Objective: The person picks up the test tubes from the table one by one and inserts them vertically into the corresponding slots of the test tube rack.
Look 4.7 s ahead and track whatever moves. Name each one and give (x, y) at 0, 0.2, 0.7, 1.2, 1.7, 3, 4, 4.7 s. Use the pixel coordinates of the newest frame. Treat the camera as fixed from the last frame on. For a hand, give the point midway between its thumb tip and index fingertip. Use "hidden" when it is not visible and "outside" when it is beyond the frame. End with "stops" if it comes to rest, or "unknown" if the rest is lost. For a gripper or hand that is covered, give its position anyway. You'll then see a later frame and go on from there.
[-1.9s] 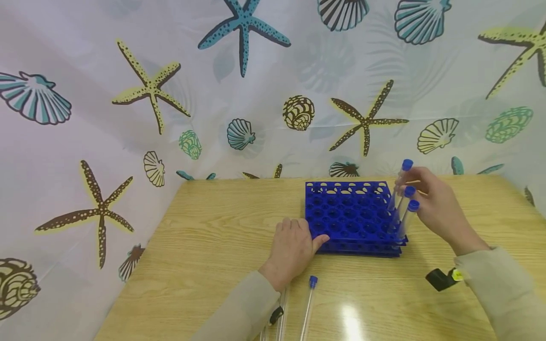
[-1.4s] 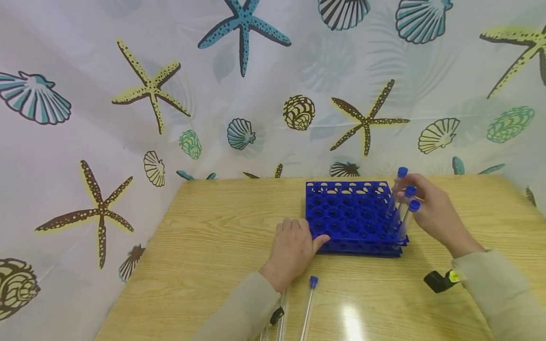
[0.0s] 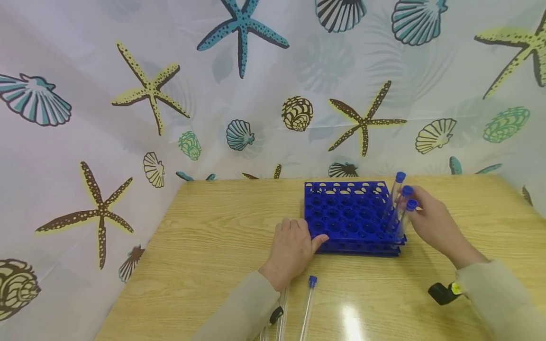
left hand: (312, 236) (312, 236) (312, 236) (312, 236) (312, 237) (313, 236) (309, 246) (313, 292)
right hand: (397, 198) (400, 202) (401, 224) (395, 238) stops

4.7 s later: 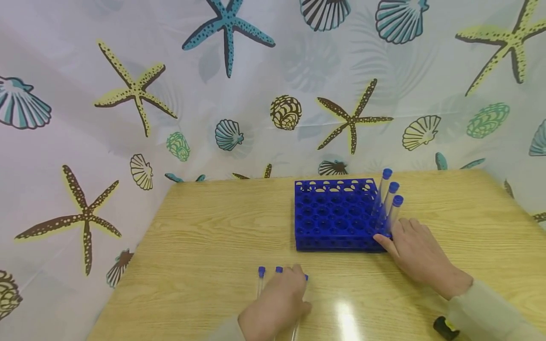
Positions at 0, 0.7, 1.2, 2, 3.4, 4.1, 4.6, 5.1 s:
clear test tube with blue cap: (299, 313) (304, 314) (308, 310) (323, 288) (360, 204) (369, 210) (371, 216) (372, 220)
left hand: (304, 289) (304, 298) (308, 296) (326, 266) (359, 196) (370, 202) (372, 210) (372, 213)

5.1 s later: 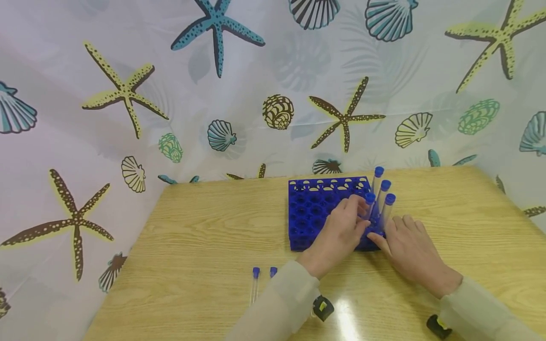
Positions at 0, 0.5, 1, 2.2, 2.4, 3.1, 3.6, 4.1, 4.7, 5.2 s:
clear test tube with blue cap: (253, 294) (253, 294) (253, 294) (253, 294) (253, 294) (251, 305) (249, 305) (253, 293) (280, 258) (299, 230)
left hand: (364, 211) (358, 211) (332, 219) (269, 250) (258, 259) (255, 283) (255, 282) (259, 268) (283, 235) (298, 213)

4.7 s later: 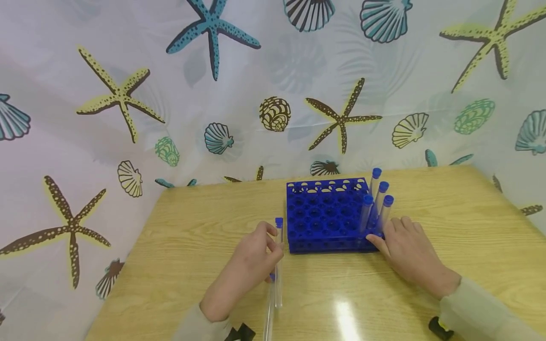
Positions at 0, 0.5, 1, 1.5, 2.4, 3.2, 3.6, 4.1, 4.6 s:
clear test tube with blue cap: (279, 263) (296, 233) (315, 214) (338, 198) (358, 199) (358, 206) stops
left hand: (281, 237) (297, 215) (314, 196) (337, 182) (356, 185) (357, 195) (355, 195) (334, 200) (315, 220)

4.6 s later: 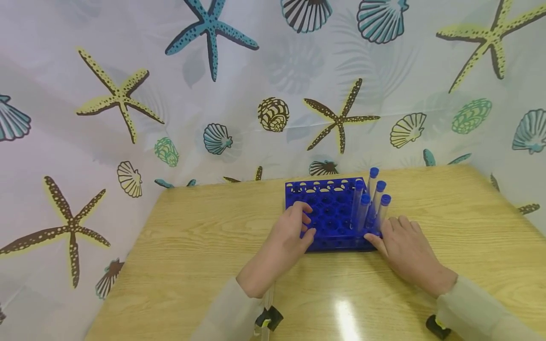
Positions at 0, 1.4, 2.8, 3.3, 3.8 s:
clear test tube with blue cap: (269, 305) (269, 309) (273, 298) (283, 269) (297, 232)
left hand: (313, 219) (272, 281) (279, 279) (286, 249) (299, 220)

